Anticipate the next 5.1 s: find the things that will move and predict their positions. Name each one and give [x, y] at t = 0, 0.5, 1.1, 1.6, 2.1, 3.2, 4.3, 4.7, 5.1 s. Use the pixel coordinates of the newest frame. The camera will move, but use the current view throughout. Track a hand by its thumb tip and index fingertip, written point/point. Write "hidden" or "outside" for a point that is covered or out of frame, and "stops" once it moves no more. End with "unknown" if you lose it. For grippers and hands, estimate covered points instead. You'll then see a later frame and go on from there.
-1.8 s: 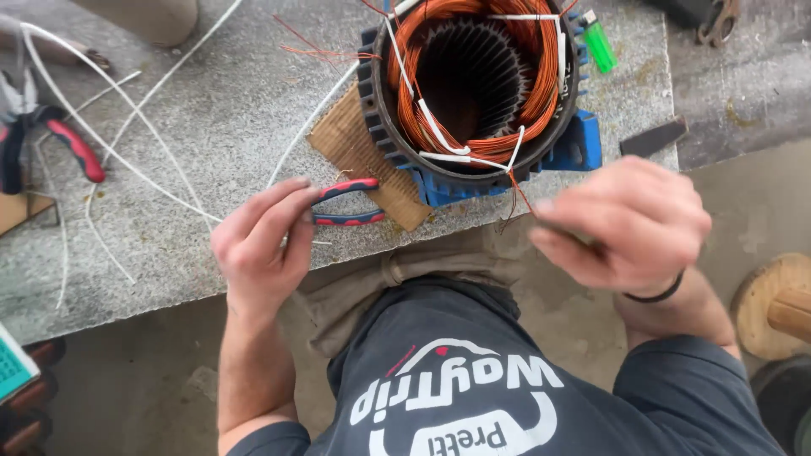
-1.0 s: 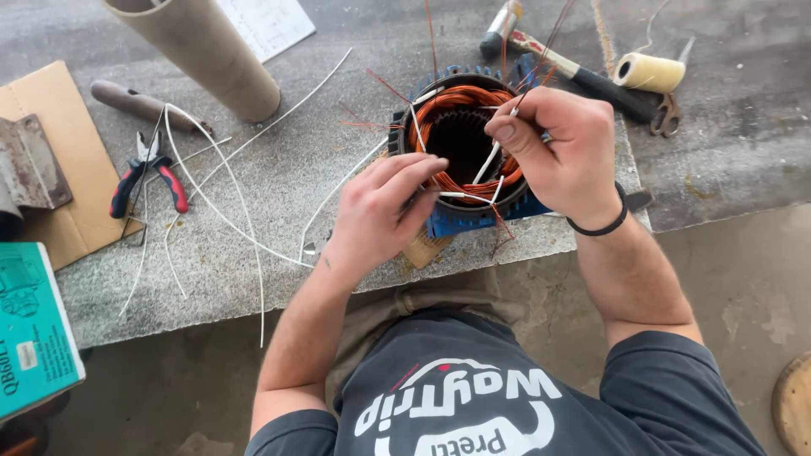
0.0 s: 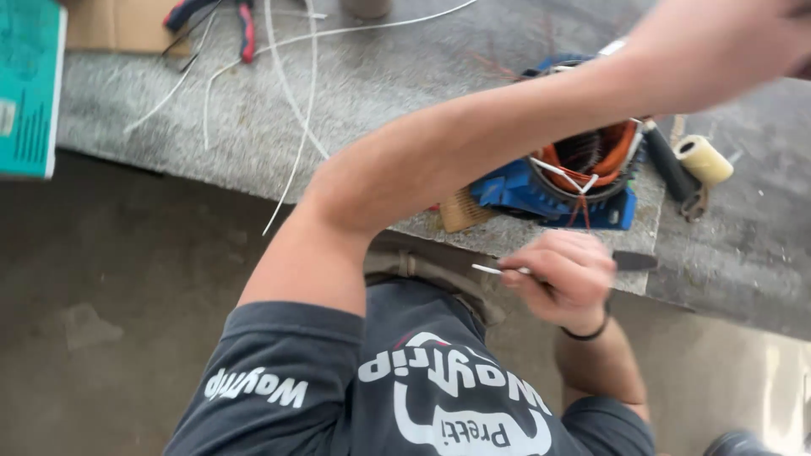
red and blue diagonal cutters: [424, 177] [424, 177] [424, 177] [442, 193] [468, 244] [442, 219] [473, 193] stops
short white insulating sleeve: [497, 270] [434, 217] [380, 186] [242, 130] stops
long white insulating tubing: [281, 82] [281, 82] [281, 82] [281, 82] [349, 131] [383, 95] outside outside outside
pair of copper lead wires: hidden hidden hidden hidden hidden hidden [675, 119] [686, 102] [675, 103]
left hand: [793, 51]/[781, 50] [367, 85]/[367, 60] [361, 204]/[361, 183] [370, 184]/[383, 169] [406, 186]/[402, 177] [436, 200]/[441, 189] [658, 80]/[646, 84] [664, 108]/[665, 99] [653, 121]/[661, 120]
right hand: [511, 267]/[518, 264] [454, 201]/[449, 199] [403, 183]/[395, 173] [445, 212]/[457, 177] [466, 263]/[458, 228] [448, 234]/[458, 190] [667, 158]/[664, 139] [630, 169]/[624, 159] [616, 172]/[616, 161]

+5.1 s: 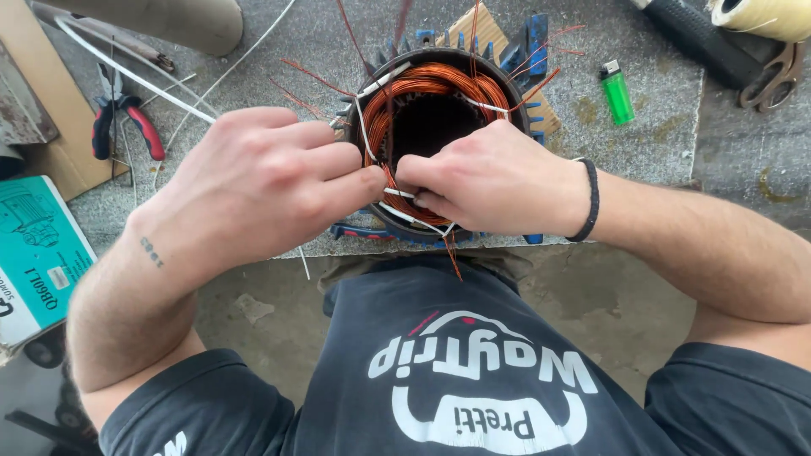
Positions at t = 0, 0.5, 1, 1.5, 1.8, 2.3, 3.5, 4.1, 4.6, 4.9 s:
red and blue diagonal cutters: [359, 232] [359, 232] [359, 232] [359, 232] [359, 232] [359, 232] [333, 250] [284, 261] [283, 254] [276, 257]
long white insulating tubing: [120, 70] [139, 83] [156, 73] [186, 35] [180, 43] [192, 72] [123, 325] [79, 367] [84, 349] [84, 342]
pair of copper lead wires: [392, 127] [390, 163] [432, 173] [400, 130] [426, 136] [221, 236] hidden hidden hidden hidden
left hand: [343, 196]/[357, 184] [343, 200]/[357, 191] [352, 200]/[359, 192] [368, 180]/[375, 172] [365, 182]/[379, 177] [366, 175]/[384, 172] [229, 322]/[231, 322] [219, 293]/[220, 289] [235, 276]/[234, 272] [238, 272]/[235, 265]
right hand: [421, 202]/[418, 186] [429, 205]/[423, 192] [435, 214]/[424, 199] [435, 221]/[433, 208] [419, 257]/[425, 220] [419, 244]/[426, 219] [347, 261]/[326, 233] [303, 267]/[278, 241] [307, 256]/[274, 231] [307, 257]/[267, 231]

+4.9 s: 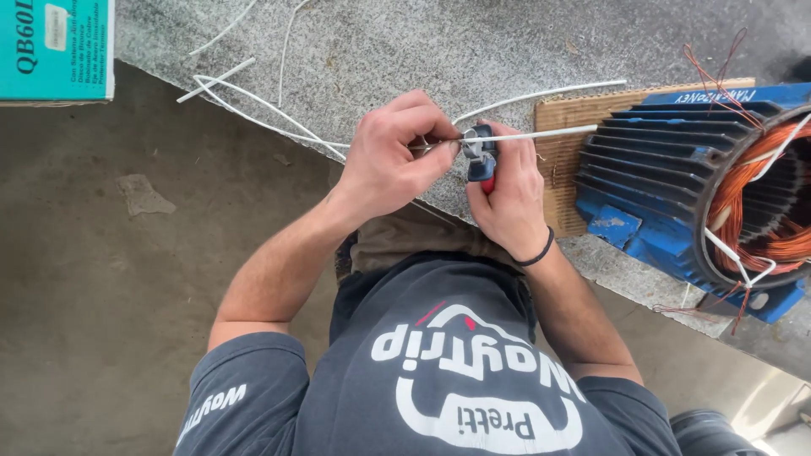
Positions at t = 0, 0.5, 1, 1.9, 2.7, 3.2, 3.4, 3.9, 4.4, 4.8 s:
red and blue diagonal cutters: [480, 157] [482, 155] [486, 153] [483, 160] [539, 126] [539, 111] [627, 91] stops
long white insulating tubing: [234, 89] [254, 91] [278, 105] [218, 110] [373, 96] stops
white insulating sleeve piece: hidden hidden hidden hidden [614, 81] outside [579, 126] outside hidden hidden
left hand: [449, 146]/[451, 136] [456, 145]/[455, 134] [456, 142]/[479, 112] [458, 145]/[485, 129] [548, 87]/[545, 77] [570, 11]/outside [533, 135]/[554, 109] [729, 214]/outside unknown
right hand: [478, 176]/[486, 122] [480, 173]/[495, 133] [483, 170]/[495, 135] [482, 176]/[491, 136] [529, 141]/[545, 104] [504, 137]/[567, 82] [529, 163]/[565, 129] outside unknown

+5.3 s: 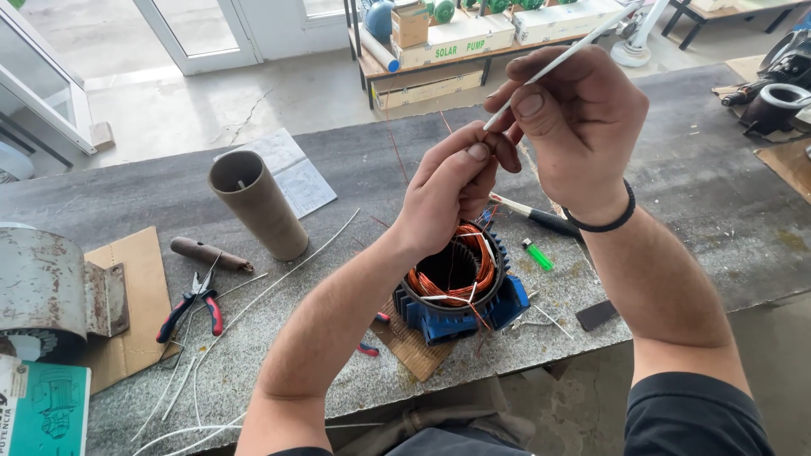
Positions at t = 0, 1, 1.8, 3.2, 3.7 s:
white insulating sleeve piece: [558, 61] [528, 65] [479, 176] [451, 284] [447, 292]
pair of copper lead wires: [461, 209] [461, 211] [449, 230] [499, 220] [473, 227]
left hand: [480, 150]/[507, 162] [481, 144]/[512, 153] [465, 231]/[479, 226] [434, 298]/[440, 277] [444, 310]/[446, 294]
right hand: [525, 95]/[523, 83] [510, 99]/[516, 80] [463, 192]/[468, 178] [450, 311]/[448, 299] [425, 258]/[432, 261]

